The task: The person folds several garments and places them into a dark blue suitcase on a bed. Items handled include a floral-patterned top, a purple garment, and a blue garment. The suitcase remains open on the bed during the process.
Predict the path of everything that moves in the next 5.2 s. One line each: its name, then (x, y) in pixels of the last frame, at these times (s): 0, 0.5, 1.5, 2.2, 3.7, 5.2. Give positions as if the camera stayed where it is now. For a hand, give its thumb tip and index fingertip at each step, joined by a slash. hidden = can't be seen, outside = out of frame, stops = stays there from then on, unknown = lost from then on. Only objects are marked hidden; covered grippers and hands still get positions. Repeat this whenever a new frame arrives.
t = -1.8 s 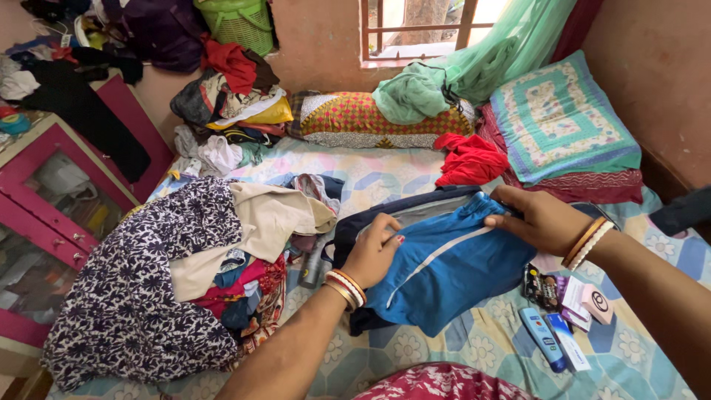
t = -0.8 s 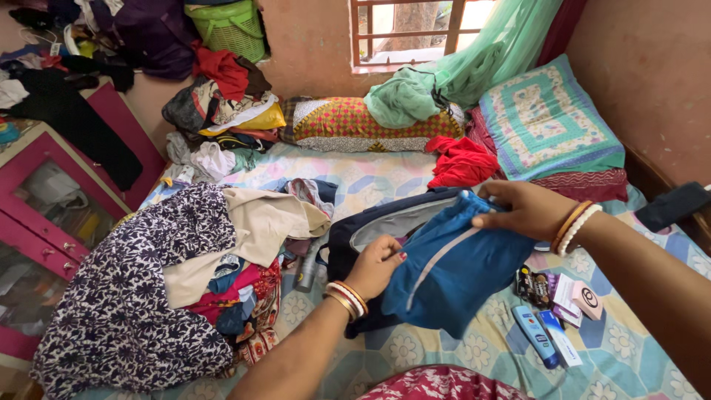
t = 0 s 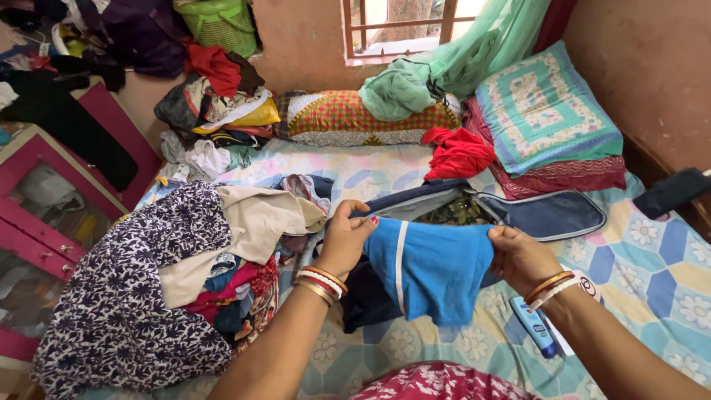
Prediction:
blue shorts with white stripe: (431, 264) (429, 258) (427, 250) (430, 254) (434, 263) (439, 279)
left hand: (375, 221)/(367, 210) (373, 217)/(369, 209) (377, 230)/(380, 211) (391, 226)/(387, 217) (404, 271)/(399, 242) (430, 273)/(434, 270)
right hand: (495, 230)/(487, 236) (500, 226)/(500, 225) (498, 232)/(492, 215) (502, 242)/(497, 241) (453, 236)/(444, 230) (460, 251)/(448, 217)

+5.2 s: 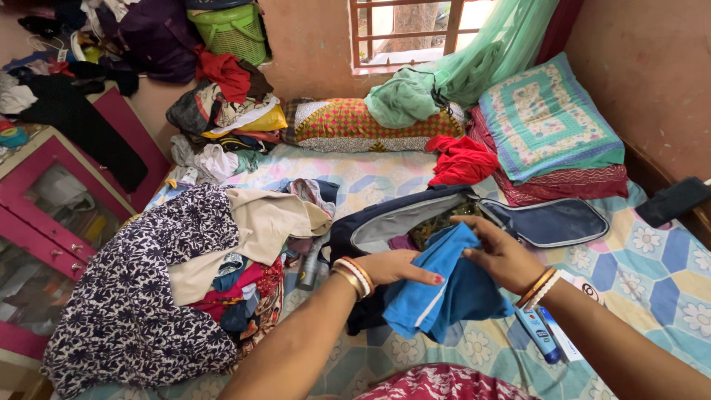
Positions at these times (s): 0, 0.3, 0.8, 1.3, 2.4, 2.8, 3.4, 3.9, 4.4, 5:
blue shorts with white stripe: (444, 283) (448, 283) (428, 289) (432, 270) (407, 229) (431, 274) (441, 258) (434, 271) (430, 288) (457, 278)
left hand: (436, 277)/(439, 274) (447, 247)/(447, 244) (439, 245)/(441, 241) (418, 258)/(403, 243) (401, 211)/(411, 203) (408, 226)/(429, 221) (395, 232)/(408, 226) (404, 243)/(417, 240) (405, 255)/(424, 254) (427, 274)/(444, 254)
right hand: (465, 255)/(454, 222) (460, 261)/(452, 238) (465, 290)/(448, 256) (503, 262)/(502, 255) (459, 259)/(463, 263) (486, 245)/(467, 263) (499, 234)/(498, 223) (486, 269)/(496, 251) (443, 282)/(438, 262) (464, 243)/(449, 239)

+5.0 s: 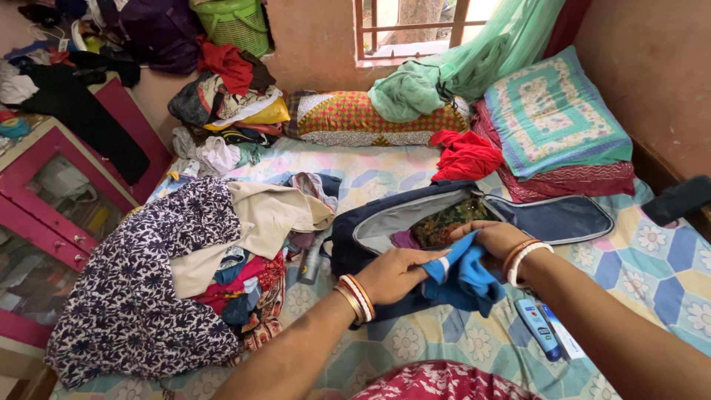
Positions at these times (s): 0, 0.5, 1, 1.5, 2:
blue shorts with white stripe: (461, 276) (453, 261) (453, 258) (460, 271) (477, 258)
left hand: (431, 271)/(448, 251) (448, 249)/(437, 231) (425, 227)/(430, 225) (433, 246)/(432, 246) (458, 225)/(457, 234)
right hand: (469, 239)/(453, 235) (467, 227)/(458, 227) (456, 289)/(459, 233) (467, 304)/(454, 274) (507, 303)/(482, 258)

